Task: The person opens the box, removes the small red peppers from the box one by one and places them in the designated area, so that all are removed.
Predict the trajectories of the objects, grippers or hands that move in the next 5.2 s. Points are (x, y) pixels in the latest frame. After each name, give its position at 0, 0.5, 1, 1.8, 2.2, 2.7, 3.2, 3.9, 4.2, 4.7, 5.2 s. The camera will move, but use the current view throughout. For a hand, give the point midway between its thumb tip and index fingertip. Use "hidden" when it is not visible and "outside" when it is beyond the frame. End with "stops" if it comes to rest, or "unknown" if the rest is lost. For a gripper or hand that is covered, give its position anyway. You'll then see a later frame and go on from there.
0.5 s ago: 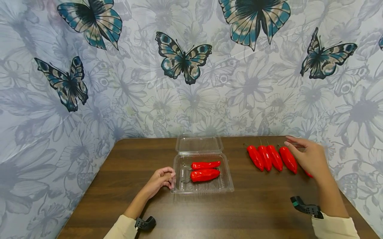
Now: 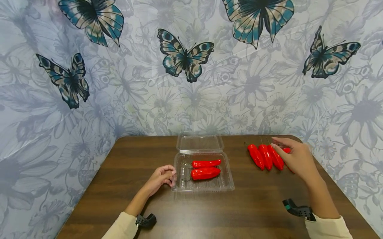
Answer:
right hand: (273, 144) (250, 151) (227, 164) (206, 171) (202, 171) (201, 173) (200, 175) (201, 177) (201, 178) (200, 173) (202, 166)

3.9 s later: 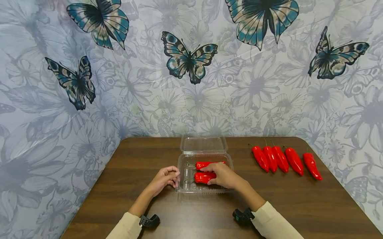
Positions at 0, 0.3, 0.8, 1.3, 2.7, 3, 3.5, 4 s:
large red pepper: (206, 178) (206, 178) (206, 173) (208, 168) (235, 165) (243, 167) (255, 173) (263, 180)
right hand: (204, 179) (204, 179) (203, 174) (205, 168) (232, 160) (240, 162) (252, 168) (262, 175)

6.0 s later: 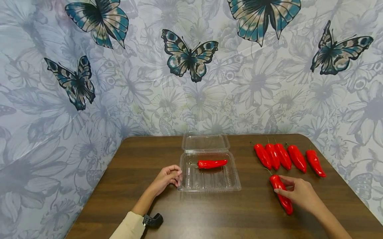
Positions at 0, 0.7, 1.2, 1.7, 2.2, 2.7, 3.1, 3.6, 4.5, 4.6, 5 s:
right hand: (279, 185) (278, 185) (275, 176) (253, 172) (233, 164) (222, 159) (212, 162) (207, 166) (205, 167) stops

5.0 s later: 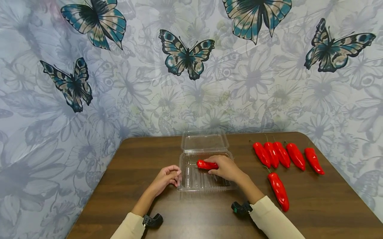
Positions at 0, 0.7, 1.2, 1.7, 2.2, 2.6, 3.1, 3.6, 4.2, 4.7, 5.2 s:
slim red pepper: (209, 166) (209, 166) (210, 163) (210, 164) (210, 163) (210, 162) (210, 158) (211, 154) (217, 152) (230, 154) (244, 157)
right hand: (206, 168) (208, 167) (208, 165) (208, 165) (207, 165) (207, 164) (208, 160) (210, 156) (217, 154) (229, 156) (244, 158)

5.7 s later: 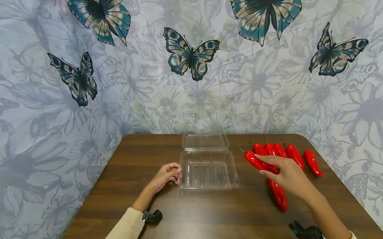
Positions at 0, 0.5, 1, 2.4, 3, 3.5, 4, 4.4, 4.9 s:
slim red pepper: (260, 163) (274, 169) (284, 174) (302, 193) (301, 194) (300, 193) (299, 193) stops
right hand: (260, 166) (273, 172) (284, 177) (302, 193) (300, 193) stops

